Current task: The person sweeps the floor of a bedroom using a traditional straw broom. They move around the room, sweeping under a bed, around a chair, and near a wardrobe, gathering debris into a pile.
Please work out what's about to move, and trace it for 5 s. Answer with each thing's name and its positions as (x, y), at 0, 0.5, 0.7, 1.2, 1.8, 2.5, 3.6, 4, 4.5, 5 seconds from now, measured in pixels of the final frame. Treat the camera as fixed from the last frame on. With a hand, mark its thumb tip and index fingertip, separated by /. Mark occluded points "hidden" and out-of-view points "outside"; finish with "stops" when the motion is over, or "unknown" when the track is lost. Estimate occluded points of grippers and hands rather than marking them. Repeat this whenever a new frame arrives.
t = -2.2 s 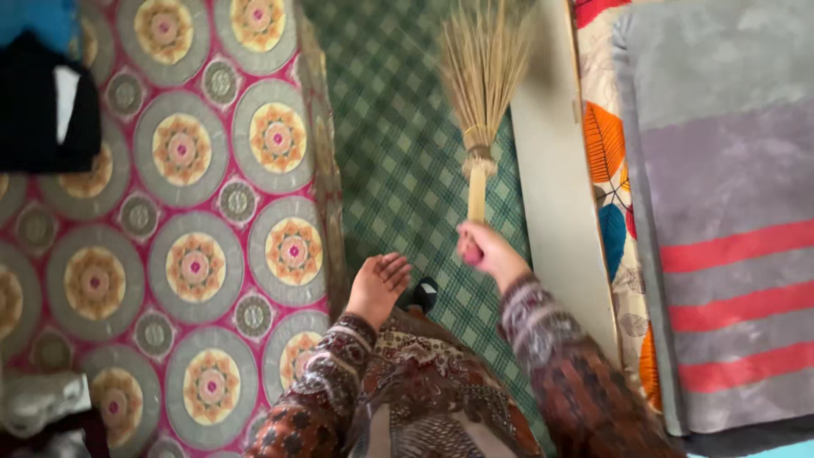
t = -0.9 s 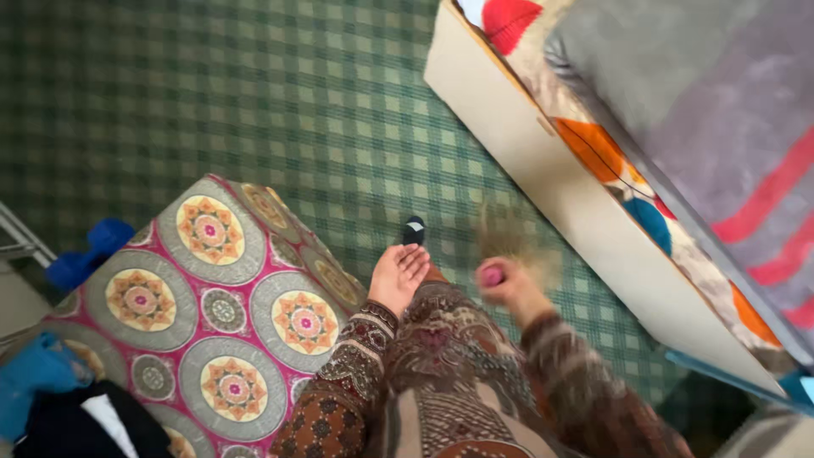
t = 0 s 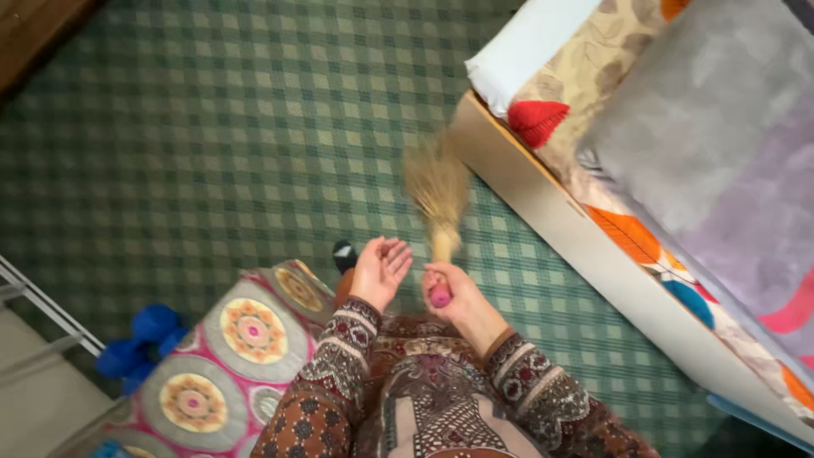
straw broom with pink-tipped handle: (441, 214) (310, 100) (290, 79) (157, 255) (240, 105) (181, 142) (83, 159) (14, 333) (19, 45) outside
left hand: (379, 239)/(394, 241) (242, 193)/(261, 191) (200, 187)/(230, 180) (167, 292)/(197, 278) (112, 352)/(127, 315) (96, 386)/(108, 355) (79, 374)/(89, 347) (2, 350)/(10, 327) outside outside
right hand: (428, 267)/(435, 271) (330, 145)/(334, 149) (309, 179)/(316, 179) (241, 261)/(246, 265) (267, 186)/(276, 184) (214, 171)/(217, 170) (138, 241)/(141, 240) (75, 286)/(74, 288) (6, 88)/(17, 88) outside

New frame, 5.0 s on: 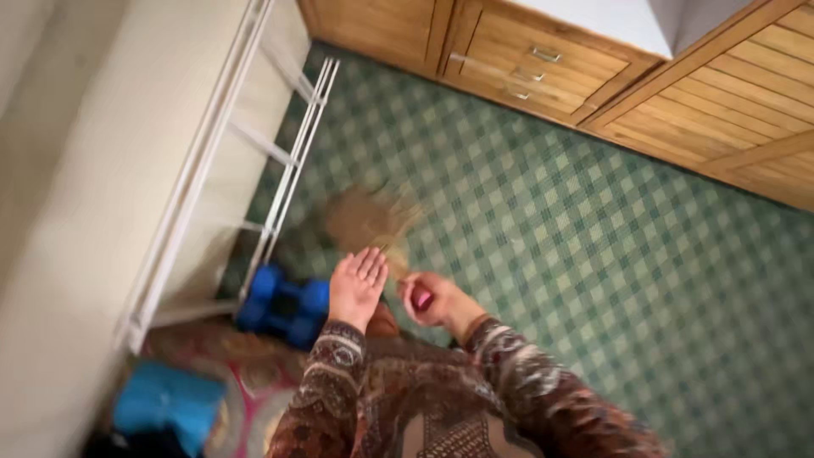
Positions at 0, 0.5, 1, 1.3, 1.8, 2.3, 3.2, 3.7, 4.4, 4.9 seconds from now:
straw broom with pink-tipped handle: (385, 242) (545, 221) (490, 180) (515, 185) (608, 35) outside outside (510, 171) (384, 73) (490, 173)
left hand: (348, 255)/(368, 249) (352, 183)/(367, 185) (403, 152)/(417, 157) (440, 105)/(458, 113) (468, 19)/(485, 38) (414, 22)/(423, 31) (403, 32)/(412, 40) (406, 30)/(421, 44) (351, 61)/(362, 75) (352, 76)/(363, 86)
right hand: (401, 276)/(407, 280) (528, 224)/(531, 229) (483, 184)/(483, 182) (544, 194)/(541, 197) (585, 66)/(579, 83) (490, 15)/(477, 14) (488, 27)/(484, 39) (489, 128)/(486, 138) (404, 102)/(394, 104) (464, 178)/(465, 186)

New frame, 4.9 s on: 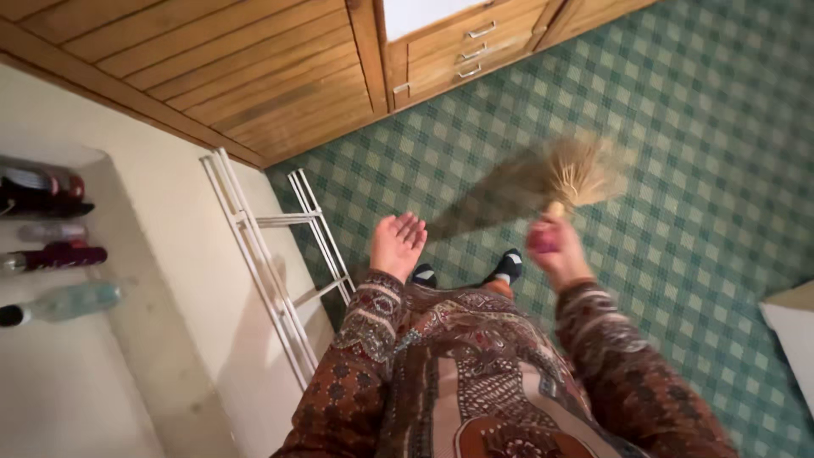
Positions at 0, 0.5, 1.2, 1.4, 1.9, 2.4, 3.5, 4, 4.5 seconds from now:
straw broom with pink-tipped handle: (565, 193) (377, 234) (504, 156) (406, 171) (607, 77) (533, 82) (569, 52) (709, 47) (640, 35)
left hand: (392, 218)/(407, 218) (365, 247)/(374, 251) (369, 212)/(383, 212) (382, 204)/(392, 214) (435, 135)/(447, 140) (489, 93)/(498, 101) (558, 28)/(562, 41) (564, 0)/(568, 14) (615, 14)/(615, 29)
right hand: (545, 214)/(550, 219) (406, 267)/(413, 272) (456, 218)/(459, 225) (427, 213)/(438, 216) (594, 114)/(596, 119) (521, 129)/(527, 135) (583, 103)/(577, 99) (614, 68)/(608, 71) (674, 80)/(671, 81)

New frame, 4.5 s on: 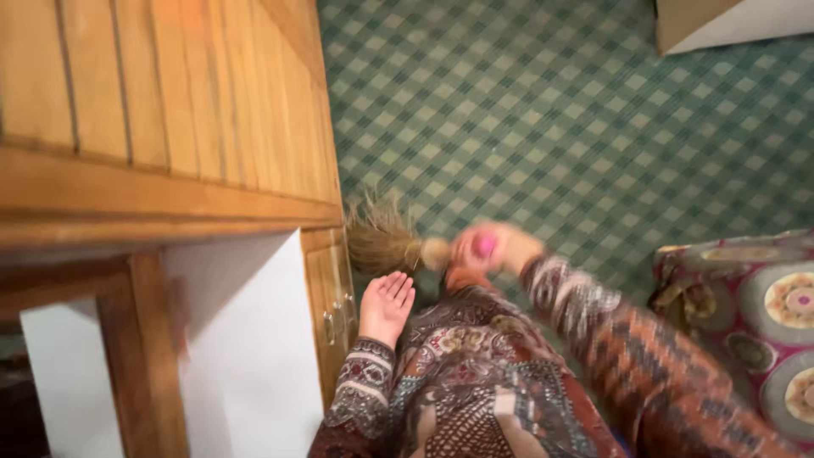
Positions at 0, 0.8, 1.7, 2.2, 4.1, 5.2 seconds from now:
straw broom with pink-tipped handle: (410, 252) (568, 70) outside (472, 119) (473, 92) outside
left hand: (383, 278)/(396, 276) (433, 113)/(447, 119) (412, 78)/(424, 88) (377, 85)/(388, 92) (353, 56)/(367, 64) outside
right hand: (465, 232)/(466, 235) (535, 125)/(543, 140) (455, 72)/(463, 75) (438, 135)/(441, 143) (423, 107)/(426, 108) outside

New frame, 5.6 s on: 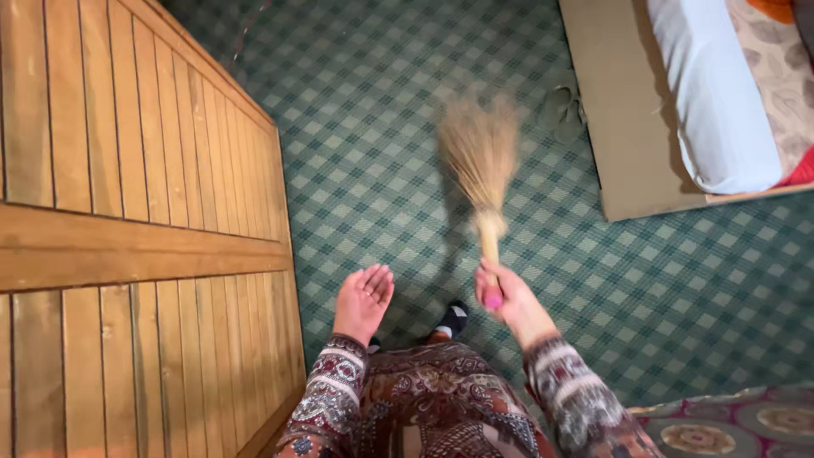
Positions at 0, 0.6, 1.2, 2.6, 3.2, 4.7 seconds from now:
straw broom with pink-tipped handle: (486, 204) (377, 205) (382, 284) (370, 107) (468, 119) outside
left hand: (359, 272)/(376, 268) (304, 290)/(316, 285) (247, 257)/(259, 253) (288, 53)/(311, 53) outside/(316, 4) outside
right hand: (482, 262)/(484, 271) (400, 243)/(406, 248) (355, 298)/(358, 302) (355, 140)/(363, 146) (448, 140)/(448, 145) outside/(407, 4)

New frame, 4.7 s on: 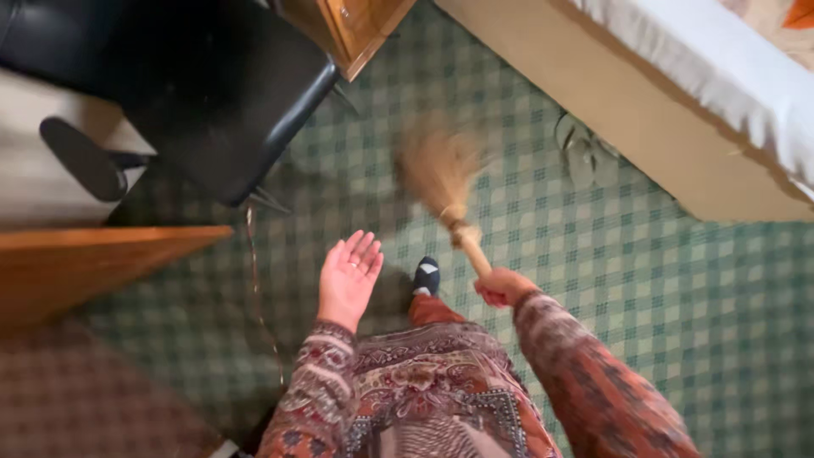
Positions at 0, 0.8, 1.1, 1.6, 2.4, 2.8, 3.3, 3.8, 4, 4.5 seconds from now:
straw broom with pink-tipped handle: (453, 214) (462, 170) (360, 243) (435, 175) (333, 180) (305, 314) (423, 225) (305, 319) (388, 312) (272, 367)
left hand: (339, 243)/(360, 234) (263, 232)/(281, 227) (250, 223)/(269, 221) (217, 239)/(235, 238) (206, 270)/(225, 265) (210, 282)/(230, 277) (218, 286)/(236, 285) (216, 262)/(234, 265) (230, 263)/(246, 268) (245, 287)/(258, 293)
right hand: (477, 285)/(487, 294) (449, 242)/(453, 246) (450, 284)/(454, 291) (426, 257)/(429, 260) (376, 241)/(389, 235) (387, 324)/(394, 318) (424, 299)/(442, 296) (372, 382)/(380, 388) (410, 407)/(424, 412) (313, 450)/(323, 439)

